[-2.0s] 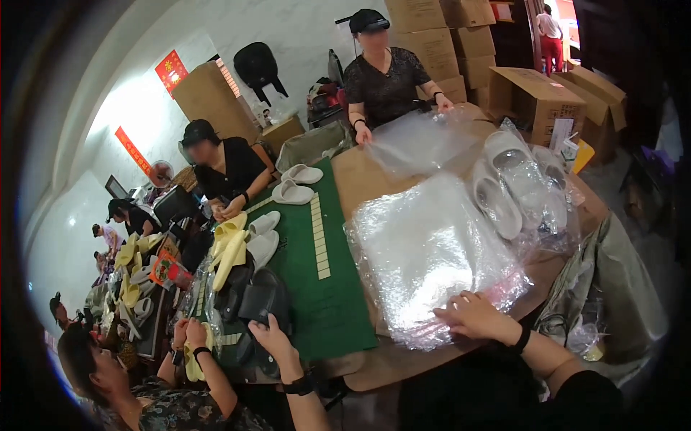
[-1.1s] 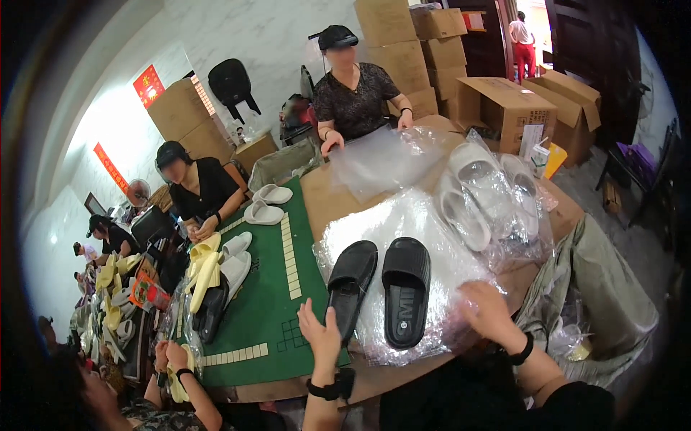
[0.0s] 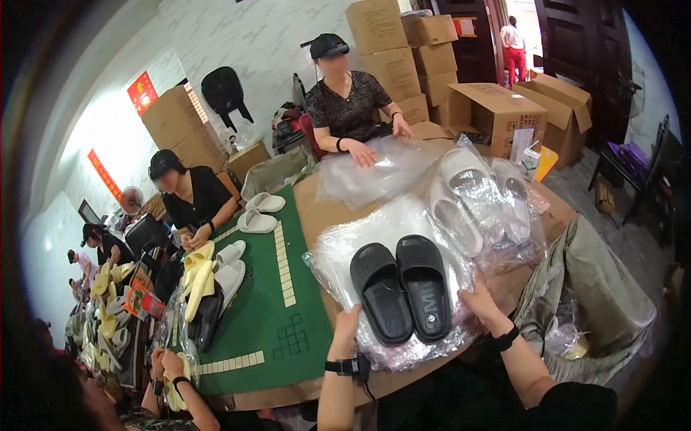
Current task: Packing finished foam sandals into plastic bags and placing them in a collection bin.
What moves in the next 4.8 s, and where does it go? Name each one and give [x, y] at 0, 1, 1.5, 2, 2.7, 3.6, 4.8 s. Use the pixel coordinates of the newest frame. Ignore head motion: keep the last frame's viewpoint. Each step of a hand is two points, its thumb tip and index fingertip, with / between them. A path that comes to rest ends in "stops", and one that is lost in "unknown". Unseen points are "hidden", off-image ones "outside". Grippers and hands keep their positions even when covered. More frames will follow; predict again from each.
pair of black foam sandals: [402, 289] [388, 301] [372, 312] [374, 305] [373, 302] [372, 299] [431, 353]
stack of clear plastic bags: [391, 280] [373, 290] [364, 301] [361, 301] [365, 300] [370, 297] [370, 297]
left hand: [358, 304]/[355, 309] [343, 321]/[340, 311] [331, 334]/[300, 323] [358, 356]/[353, 348] [369, 364]/[360, 351] [448, 359]/[444, 348] [396, 359]/[386, 338]
right hand: [460, 292]/[469, 267] [445, 305]/[448, 285] [413, 348]/[410, 324] [369, 325]/[368, 307] [356, 319]/[350, 297] [361, 328]/[356, 310] [457, 367]/[441, 354]

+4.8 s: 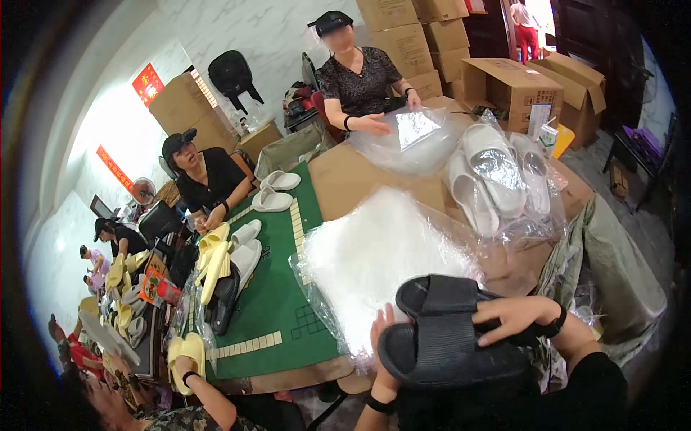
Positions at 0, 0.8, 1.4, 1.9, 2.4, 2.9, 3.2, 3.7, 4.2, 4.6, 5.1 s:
pair of black foam sandals: [453, 331] [463, 362] [465, 369] [460, 337] [457, 333] [460, 301] [430, 265] [413, 276] [425, 277] stops
single clear plastic bag: hidden [399, 274] [404, 275] [406, 276] [409, 274] [418, 273] [422, 267] [407, 280] [421, 277] [423, 279] [429, 276]
pair of yellow foam sandals: [187, 361] [187, 361] [187, 361] [187, 361] [187, 361] [187, 361] [187, 361] [187, 361] [187, 361] [293, 290] [286, 290]
left hand: [416, 337]/[407, 315] [414, 338]/[401, 327] [397, 314]/[390, 317] [382, 306]/[379, 308] [387, 309]/[384, 295] [423, 319]/[425, 292] [447, 338]/[460, 309] [432, 336]/[439, 307] [404, 327]/[388, 292] [299, 287]/[259, 294] [291, 281]/[276, 281]
right hand: [480, 345]/[464, 332] [495, 369]/[478, 361] [500, 370]/[479, 366] [483, 358]/[470, 341] [475, 350]/[471, 333] [455, 329]/[460, 312] [428, 298]/[428, 279] [425, 317]/[416, 285] [439, 319]/[435, 311] [436, 329]/[431, 324] [433, 329]/[426, 324]

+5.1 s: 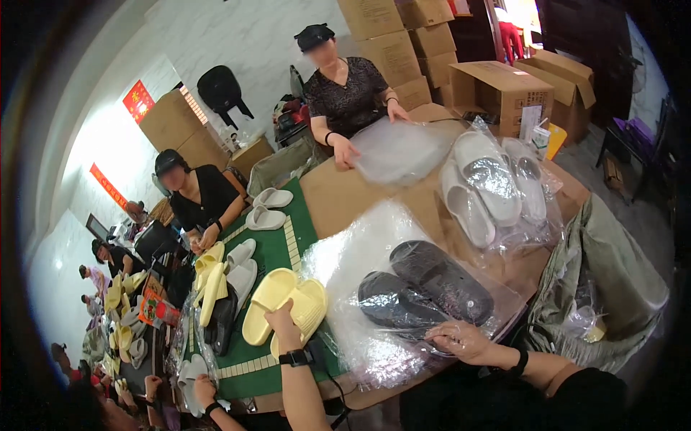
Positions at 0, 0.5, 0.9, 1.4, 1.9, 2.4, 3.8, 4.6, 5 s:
pair of black foam sandals: [423, 291] [445, 277] [473, 274] [393, 277] [391, 276] [377, 281] [400, 273] [409, 272] [349, 283]
single clear plastic bag: [426, 291] [452, 282] [480, 281] [398, 286] [391, 287] [381, 292] [397, 292] [404, 292] [381, 302]
pair of yellow foam sandals: [285, 309] [319, 277] [371, 287] [349, 310] stops
bagged pair of white sandals: [479, 187] [479, 187] [479, 187] [479, 187] [479, 187] [481, 188] [392, 257] [398, 257] [399, 256]
bagged pair of pale grey sandals: [524, 183] [524, 183] [524, 183] [524, 183] [524, 183] [524, 183] [524, 183] [510, 181] [506, 185]
left hand: [289, 299]/[275, 300] [312, 273]/[299, 270] [399, 317]/[364, 294] [420, 355]/[409, 337] [387, 323]/[404, 308] [368, 342]/[383, 329] [410, 335]/[408, 323] [402, 333]/[408, 329] [410, 332]/[409, 328]
right hand: [433, 343]/[426, 338] [501, 310]/[479, 310] [499, 295]/[473, 293] [385, 374]/[367, 352] [443, 337]/[438, 325] [484, 254]/[472, 231] [424, 346]/[400, 332] [508, 242]/[497, 222] [505, 187]/[499, 178]

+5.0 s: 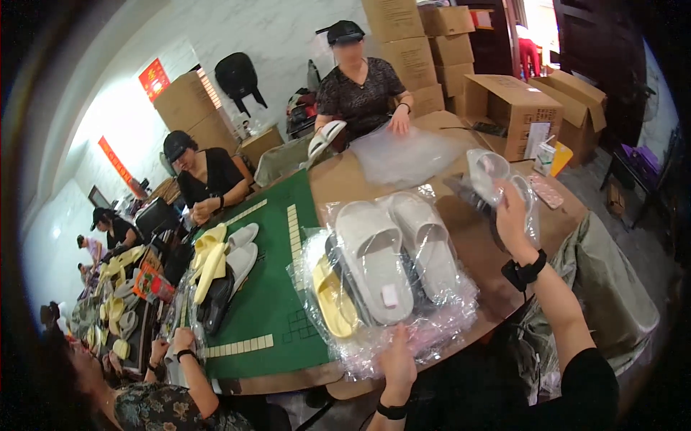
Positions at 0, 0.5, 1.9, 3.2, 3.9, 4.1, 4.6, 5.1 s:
pair of black foam sandals: [343, 275] [343, 273] [488, 249] [597, 346] [568, 390] [572, 382] [577, 372] [595, 362]
single clear plastic bag: [373, 296] [360, 294] [499, 242] [595, 344] [562, 392] [569, 382] [576, 387] [598, 356]
bagged pair of white sandals: [394, 253] [364, 256] [500, 159] [609, 288] [578, 318] [581, 315] [593, 321] [602, 306]
bagged pair of pale grey sandals: [502, 194] [423, 208] [499, 137] [610, 275] [579, 307] [581, 303] [593, 310] [602, 296]
left hand: [399, 328]/[397, 324] [411, 323]/[410, 315] [507, 354]/[504, 328] [530, 319]/[542, 315] [540, 342]/[552, 336] [540, 324]/[558, 324] [537, 306]/[531, 306] [556, 313]/[543, 301]
right hand: [501, 196]/[496, 186] [422, 307]/[407, 301] [561, 137]/[558, 133] [668, 270]/[670, 259] [631, 321]/[627, 314] [633, 332]/[629, 324] [646, 342]/[644, 330] [643, 323]/[646, 310]

